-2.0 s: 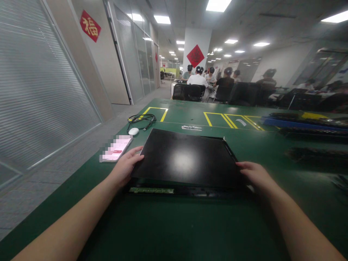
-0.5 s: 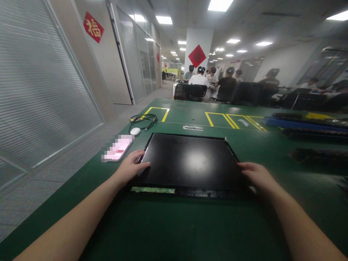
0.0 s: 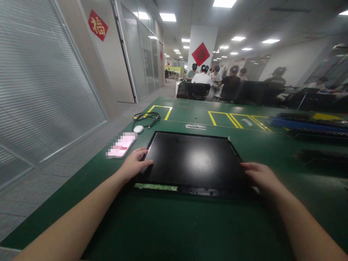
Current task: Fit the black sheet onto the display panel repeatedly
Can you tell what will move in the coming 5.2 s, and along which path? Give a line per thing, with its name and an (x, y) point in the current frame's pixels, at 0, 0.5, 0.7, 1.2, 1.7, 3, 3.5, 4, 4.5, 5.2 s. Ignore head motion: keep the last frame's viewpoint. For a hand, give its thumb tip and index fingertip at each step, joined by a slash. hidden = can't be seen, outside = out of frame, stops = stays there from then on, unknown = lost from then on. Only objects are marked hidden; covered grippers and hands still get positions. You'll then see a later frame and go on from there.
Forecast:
left hand: (153, 160)/(151, 152) (154, 167)/(154, 152) (154, 176)/(156, 158) (148, 181)/(156, 158) (149, 181)/(160, 164) (145, 161)/(147, 159) (145, 162)/(149, 159) (144, 163)/(149, 159) (144, 164)/(149, 159) (150, 177)/(151, 155)

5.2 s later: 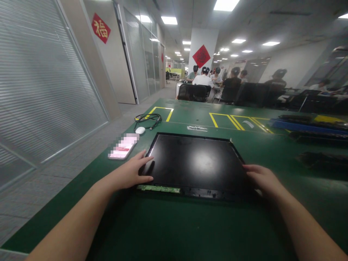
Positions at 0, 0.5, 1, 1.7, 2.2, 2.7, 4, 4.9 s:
left hand: (152, 178)/(153, 157) (151, 180)/(161, 165) (150, 179)/(162, 171) (147, 164)/(149, 160) (144, 165)/(151, 160) (145, 166)/(152, 160) (146, 158)/(151, 154) (149, 154)/(146, 148)

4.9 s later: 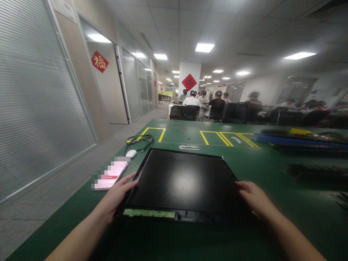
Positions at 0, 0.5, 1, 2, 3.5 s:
black sheet: (185, 180) (185, 180) (185, 180) (185, 181) (186, 173)
left hand: (141, 181)/(138, 173) (143, 180)/(135, 169) (143, 186)/(143, 174) (144, 187)/(146, 177) (148, 182)/(146, 164)
right hand: (242, 191)/(235, 184) (242, 191)/(235, 183) (241, 190)/(235, 183) (241, 190)/(234, 183) (239, 182)/(235, 178)

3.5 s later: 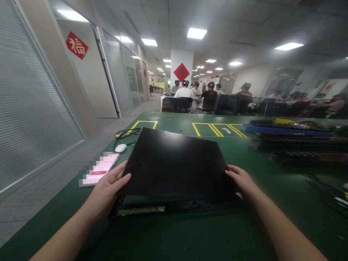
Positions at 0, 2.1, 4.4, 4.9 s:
black sheet: (177, 164) (251, 156) (226, 152) (204, 161)
left hand: (137, 175)/(135, 158) (144, 187)/(147, 184) (140, 182)/(143, 175) (130, 168)/(135, 166)
right hand: (227, 170)/(224, 166) (257, 170)/(265, 170) (252, 164)/(253, 160) unknown

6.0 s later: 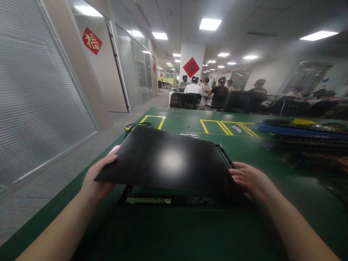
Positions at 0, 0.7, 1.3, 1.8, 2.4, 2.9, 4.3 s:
black sheet: (169, 159) (178, 161) (182, 165) stops
left hand: (122, 156)/(128, 145) (134, 159)/(140, 148) (141, 164)/(144, 153) (144, 164)/(146, 155) (145, 165)/(147, 155) (144, 166)/(147, 157) (145, 164)/(144, 158)
right hand: (238, 170)/(233, 164) (239, 167)/(237, 165) (240, 167)/(237, 166) (238, 168)/(236, 169) (236, 171)/(234, 172) stops

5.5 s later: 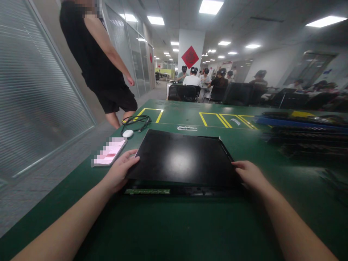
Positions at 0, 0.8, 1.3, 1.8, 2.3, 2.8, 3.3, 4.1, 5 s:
left hand: (145, 159)/(142, 151) (144, 160)/(142, 152) (143, 160)/(141, 152) (144, 159)/(142, 152) (143, 158)/(142, 149) (142, 162)/(143, 156) (143, 165)/(143, 161) (143, 166)/(143, 161) (142, 181)/(147, 168)

